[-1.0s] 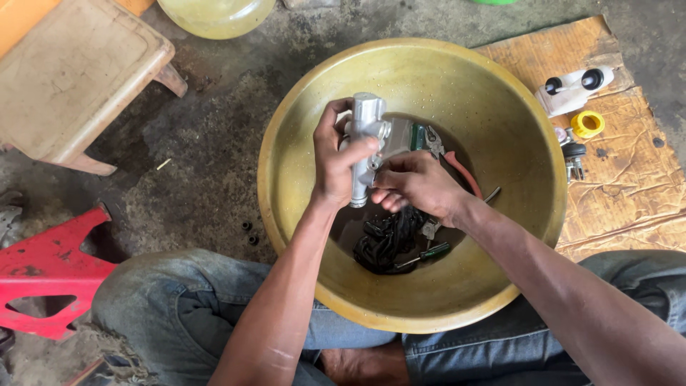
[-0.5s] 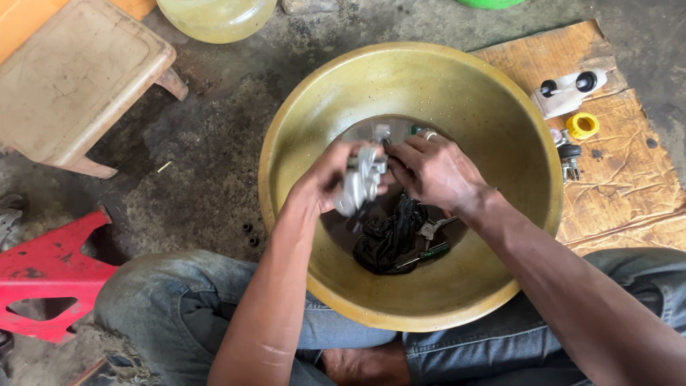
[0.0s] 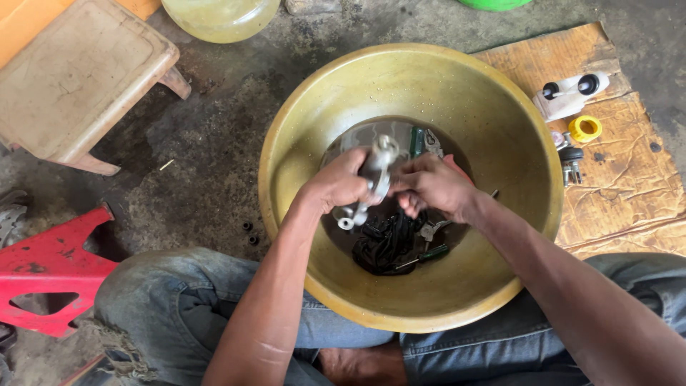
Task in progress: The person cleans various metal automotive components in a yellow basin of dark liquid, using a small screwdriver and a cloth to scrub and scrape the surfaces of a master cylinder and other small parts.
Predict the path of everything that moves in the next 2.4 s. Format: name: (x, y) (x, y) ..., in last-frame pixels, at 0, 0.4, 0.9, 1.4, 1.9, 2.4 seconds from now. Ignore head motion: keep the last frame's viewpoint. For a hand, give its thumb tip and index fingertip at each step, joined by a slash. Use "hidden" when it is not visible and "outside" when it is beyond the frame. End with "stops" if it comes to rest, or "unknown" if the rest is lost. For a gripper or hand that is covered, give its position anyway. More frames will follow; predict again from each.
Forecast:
silver metal master cylinder: (372, 180) (349, 158) (346, 156) (356, 174) (361, 183) (365, 190)
black wet cloth: (387, 244) (387, 244) (387, 244) (402, 204) (389, 177) (403, 186)
left hand: (375, 197)/(392, 169) (354, 145)/(365, 142) (333, 158)/(356, 137) (358, 132)/(371, 149) (366, 137)/(376, 151) (390, 158)/(385, 166)
right hand: (391, 180)/(391, 194) (393, 172)/(393, 192) (393, 232)/(384, 200) (414, 166)/(410, 164) (381, 177)/(375, 157) (395, 173)/(395, 158)

